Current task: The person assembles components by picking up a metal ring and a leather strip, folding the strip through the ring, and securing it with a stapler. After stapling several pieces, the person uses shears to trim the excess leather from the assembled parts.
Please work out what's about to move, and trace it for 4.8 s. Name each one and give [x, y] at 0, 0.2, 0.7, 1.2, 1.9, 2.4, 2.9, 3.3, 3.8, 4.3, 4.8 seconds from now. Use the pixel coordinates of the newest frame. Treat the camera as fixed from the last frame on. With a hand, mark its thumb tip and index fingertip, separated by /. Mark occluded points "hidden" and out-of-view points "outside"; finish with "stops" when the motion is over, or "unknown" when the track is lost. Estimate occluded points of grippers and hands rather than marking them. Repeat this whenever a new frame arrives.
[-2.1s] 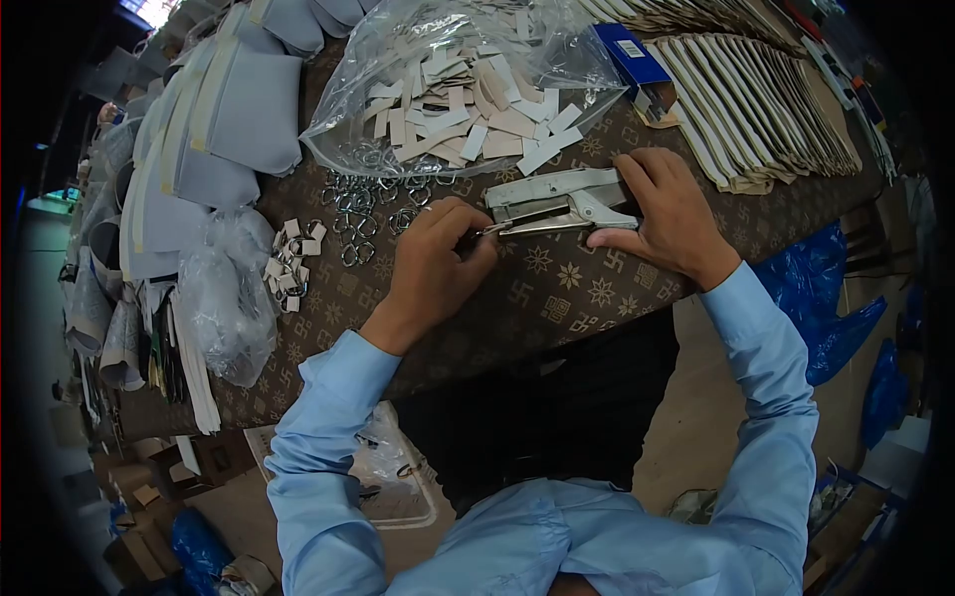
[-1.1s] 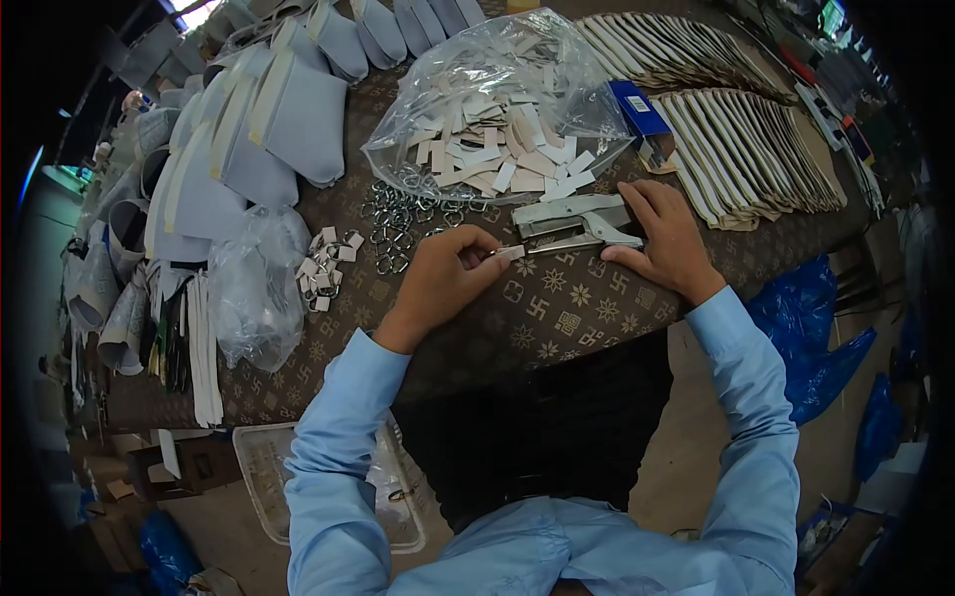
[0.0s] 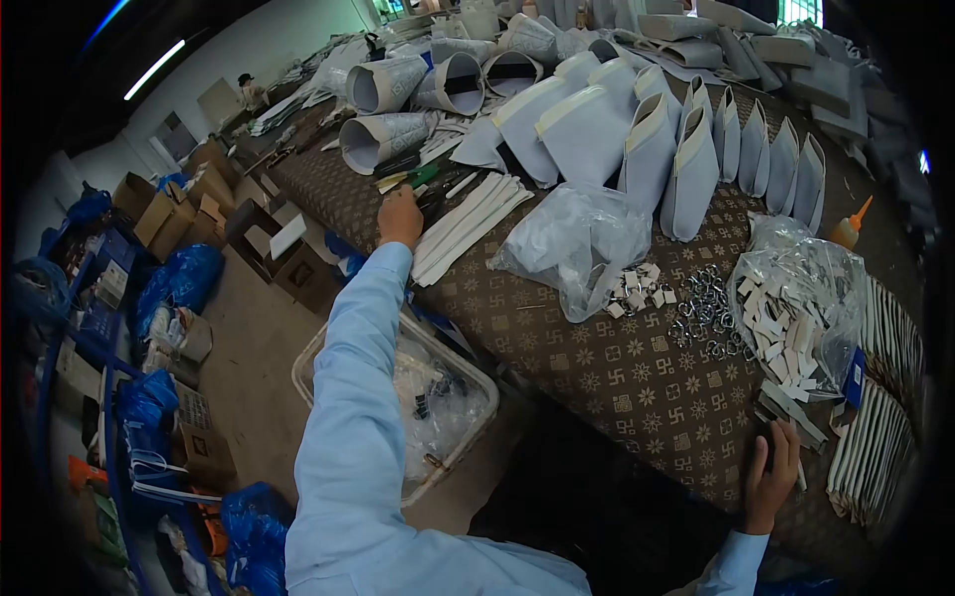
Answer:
black-handled shears: [431, 200] [431, 199] [392, 231] [403, 293] [769, 529] [709, 523] [706, 524] [699, 524] [692, 520] [741, 502] [763, 508]
folded leather tab with metal ring: [431, 250] [402, 242] [354, 230] [342, 293] [714, 481] [712, 481] [707, 481] [705, 481] [715, 467] [654, 303] [659, 307]
left hand: [414, 201]/[410, 195] [408, 207]/[406, 201] [357, 238]/[356, 238] [336, 296]/[345, 301] [705, 480]/[698, 483] [706, 480]/[693, 487] [694, 481]/[686, 483] [696, 481]/[685, 480] [705, 469]/[694, 470] [649, 306]/[641, 298] [696, 446]/[711, 427]

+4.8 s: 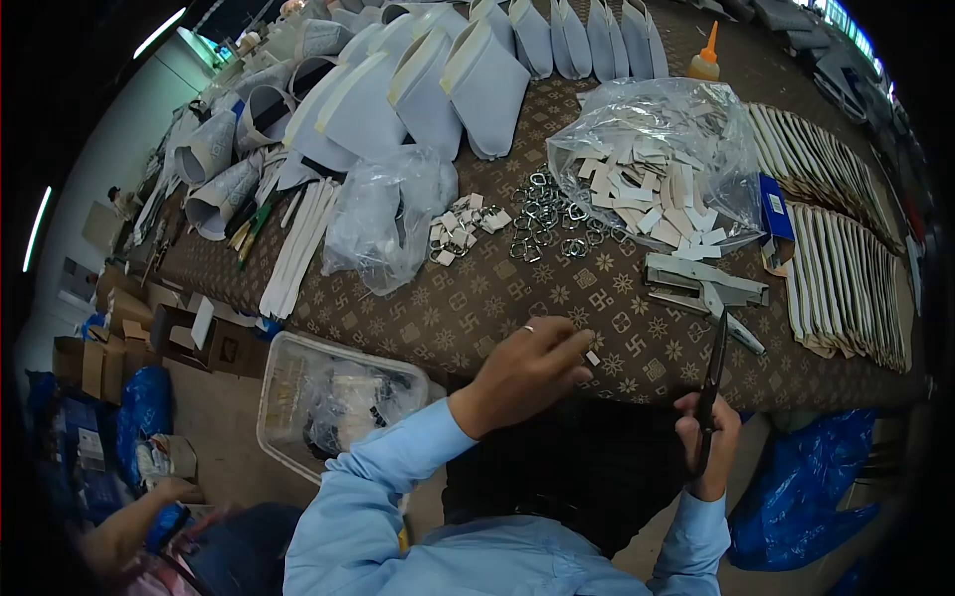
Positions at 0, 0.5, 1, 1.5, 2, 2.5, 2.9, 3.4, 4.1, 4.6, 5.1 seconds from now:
black-handled shears: [709, 393] [659, 446] [690, 471] [617, 377] [248, 310] [271, 244] [269, 254] stops
pale leather strip: hidden hidden hidden hidden hidden hidden hidden [694, 173] [617, 214] [630, 211] [622, 223]
left hand: [580, 360]/[584, 334] [599, 411]/[601, 400] [572, 369]/[567, 356] [577, 501]/[570, 368] [283, 339]/[249, 303] [267, 273]/[255, 261] [558, 224]/[559, 205] [593, 212]/[597, 208] [598, 209]/[608, 204] [610, 224]/[607, 214] [606, 234]/[602, 200]
right hand: [670, 411]/[690, 407] [623, 473]/[634, 451] [665, 501]/[646, 472] [593, 416]/[571, 389] [538, 334]/[528, 308] [746, 293]/[736, 290] [651, 218]/[640, 203] [704, 177]/[701, 177] [626, 217]/[635, 216] [634, 215]/[634, 230] [645, 208]/[638, 216]

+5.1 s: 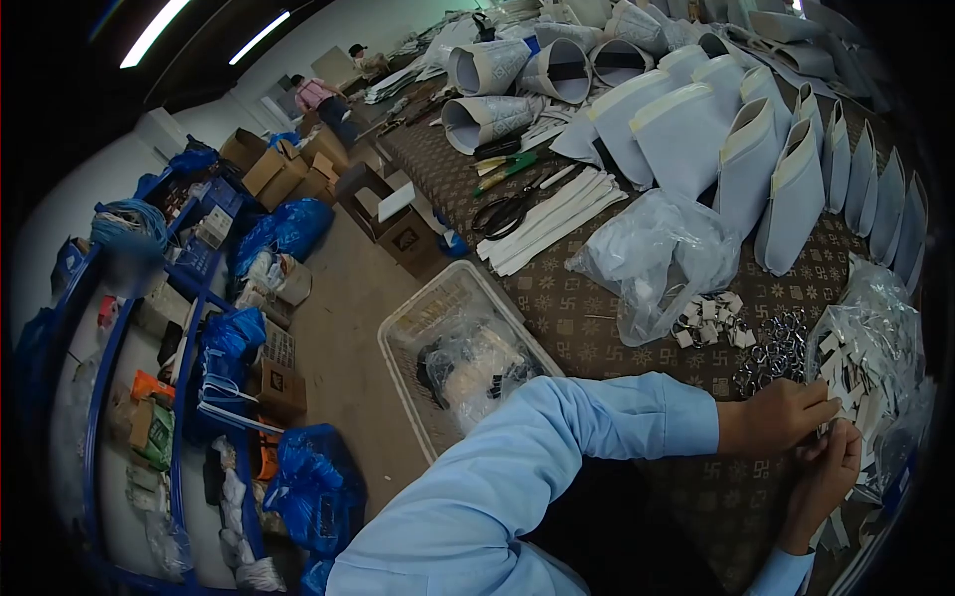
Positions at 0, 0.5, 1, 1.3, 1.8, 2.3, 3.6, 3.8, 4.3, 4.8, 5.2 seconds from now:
metal plier stapler: [834, 529] [834, 529] [834, 529] [834, 529] [834, 529] [834, 529] [834, 529] [834, 529] [834, 529] [820, 514] [816, 511]
pale leather strip: [825, 428] [828, 427] [831, 421] [829, 413] [819, 415] [828, 426] [825, 429] [826, 430] [821, 438] [795, 481] [798, 486]
metal ring: [825, 417] [825, 424] hidden hidden hidden hidden [821, 419] [824, 420] [817, 429] [791, 473] [793, 479]
left hand: [811, 430]/[830, 401] [815, 437]/[824, 422] [819, 432]/[838, 414] [817, 431]/[833, 413] [813, 437]/[831, 420] [820, 429]/[837, 410] [814, 434]/[821, 422] [816, 432]/[825, 422] [813, 448]/[817, 435] [787, 481]/[794, 475] [787, 483]/[795, 478]
right hand: [845, 425]/[836, 427] [842, 424]/[833, 430] [845, 426]/[833, 431] [841, 418]/[828, 426] [833, 426]/[821, 433] [833, 427]/[820, 433] [828, 444]/[824, 436] [827, 445]/[825, 441] [820, 456]/[822, 451] [793, 539]/[849, 520] [792, 538]/[839, 527]

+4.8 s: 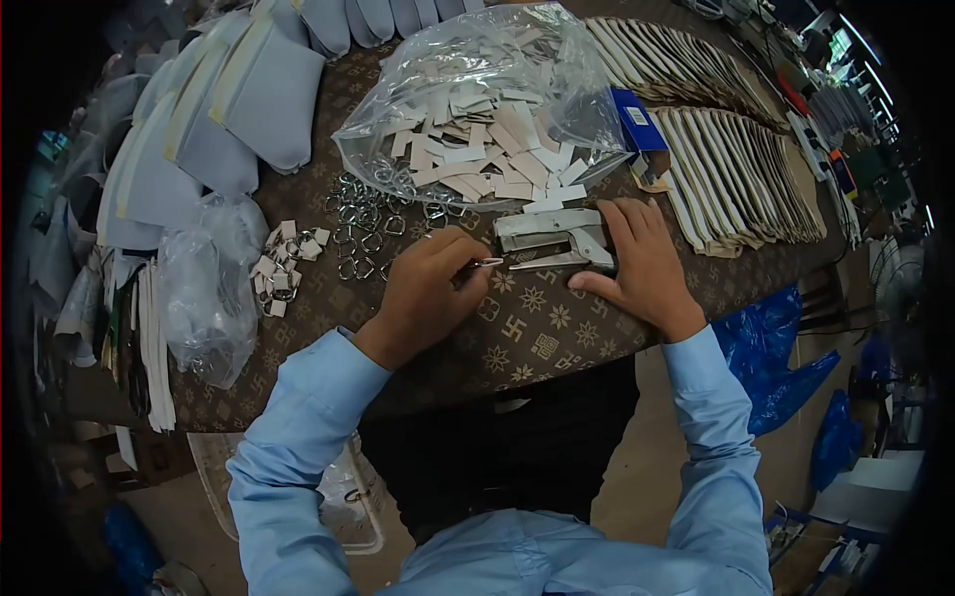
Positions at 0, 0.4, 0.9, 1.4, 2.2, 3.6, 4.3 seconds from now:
metal plier stapler: [564, 240] [560, 242] [559, 239] [565, 243] [595, 232] stops
pale leather strip: [491, 262] [503, 259] [500, 258] [441, 245] hidden hidden hidden
metal ring: [477, 264] [488, 262] [487, 261] [427, 242] hidden hidden hidden
pale leather strip: hidden hidden hidden hidden [539, 209] hidden [458, 168]
left hand: [484, 271]/[481, 261] [490, 270]/[488, 260] [491, 270]/[489, 258] [431, 252]/[425, 236] [400, 274]/[396, 252] [283, 246]/[279, 236] [333, 201]/[330, 184]
right hand: [573, 281]/[606, 204] [570, 281]/[607, 218] [565, 280]/[607, 223] [586, 252]/[609, 213] [556, 210]/[561, 197] unknown

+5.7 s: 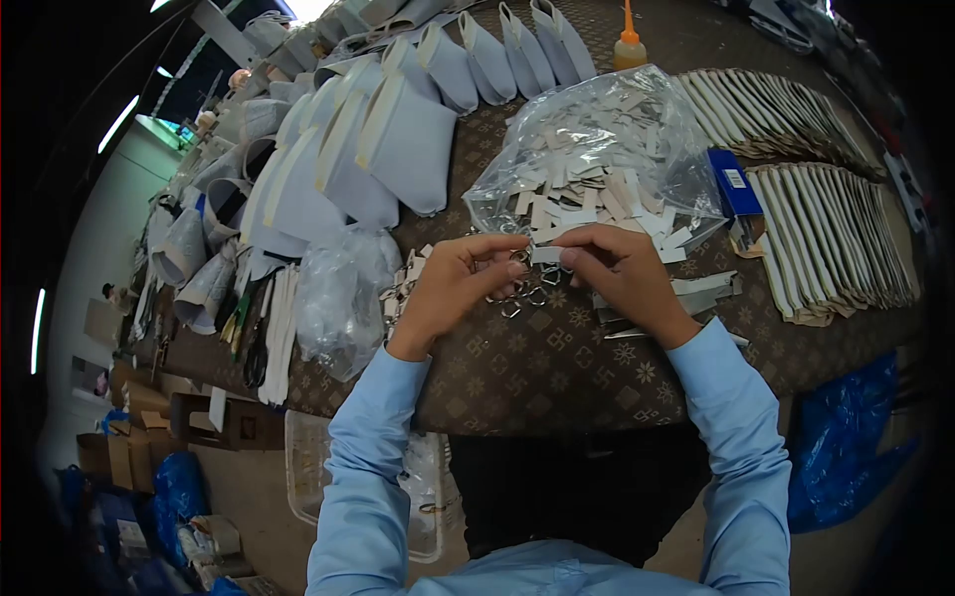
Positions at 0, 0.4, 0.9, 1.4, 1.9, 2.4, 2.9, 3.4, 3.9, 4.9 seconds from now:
metal plier stapler: [680, 301] [680, 301] [680, 301] [680, 301] [680, 301] [680, 301] [649, 307] [656, 305] [651, 301] [668, 303]
pale leather strip: [546, 255] [549, 258] [539, 274] [559, 272] [560, 277] [552, 276] [570, 299] [599, 322] [597, 313] hidden
metal ring: [527, 253] [536, 259] [553, 274] [554, 279] [546, 275] [541, 278] [558, 298] [588, 323] [587, 314] hidden
left hand: [512, 264]/[525, 248] [528, 252]/[547, 247] [537, 271]/[557, 263] [539, 279]/[548, 265] [552, 289]/[560, 274] [551, 290]/[549, 273] [564, 301]/[564, 288] [586, 329]/[590, 317] [586, 321]/[589, 309] [411, 261]/[413, 258]
right hand: [570, 257]/[560, 247] [568, 260]/[562, 256] [561, 267]/[561, 263] [548, 294]/[554, 266] [570, 286]/[562, 257] [568, 282]/[560, 237] [673, 337]/[693, 273] [663, 342]/[705, 279] [662, 339]/[704, 283] [675, 254]/[677, 244]

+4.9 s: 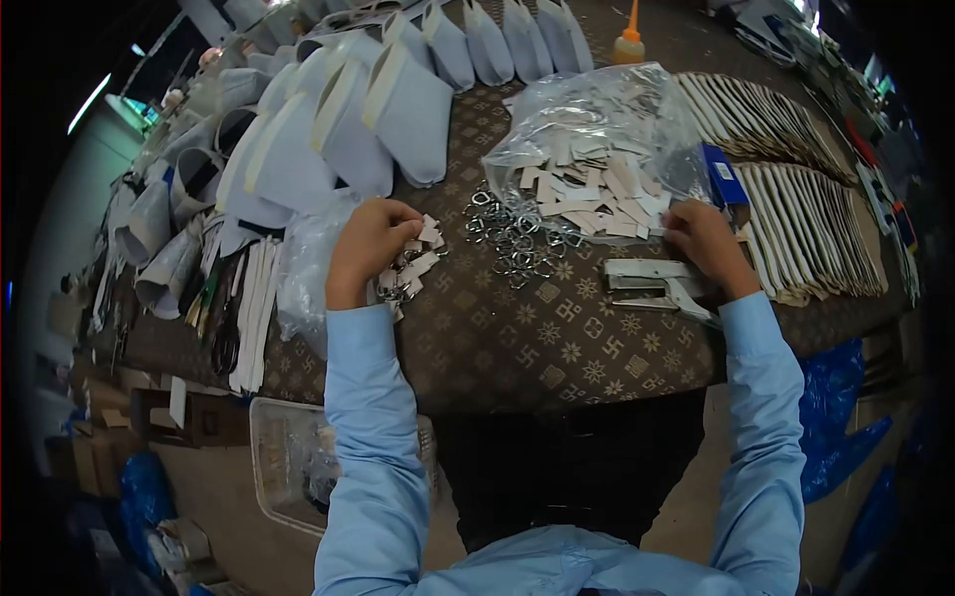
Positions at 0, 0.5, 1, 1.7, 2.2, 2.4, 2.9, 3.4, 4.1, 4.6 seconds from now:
pale leather strip: hidden [562, 201] [564, 220] [550, 240] [550, 249] [572, 240] [569, 249] [561, 243] [584, 276] [605, 292]
metal ring: hidden hidden [526, 218] [558, 240] [566, 249] [564, 241] [556, 247] [550, 244] [572, 274] [594, 294]
left hand: [415, 227]/[415, 226] [524, 282]/[510, 258] [523, 216]/[530, 209] [548, 237]/[559, 231] [557, 254]/[565, 238] [552, 243]/[555, 228] [556, 250]/[562, 242] [557, 259]/[555, 244] [581, 283]/[575, 275] [594, 299]/[594, 288]
right hand: [673, 234]/[675, 225] [589, 198]/[588, 191] [582, 224]/[581, 223] [572, 237]/[567, 238] [572, 242]/[575, 240] [565, 247]/[565, 231] [572, 258]/[570, 237] [576, 250]/[566, 220] [670, 279]/[672, 242] [667, 320]/[698, 260]

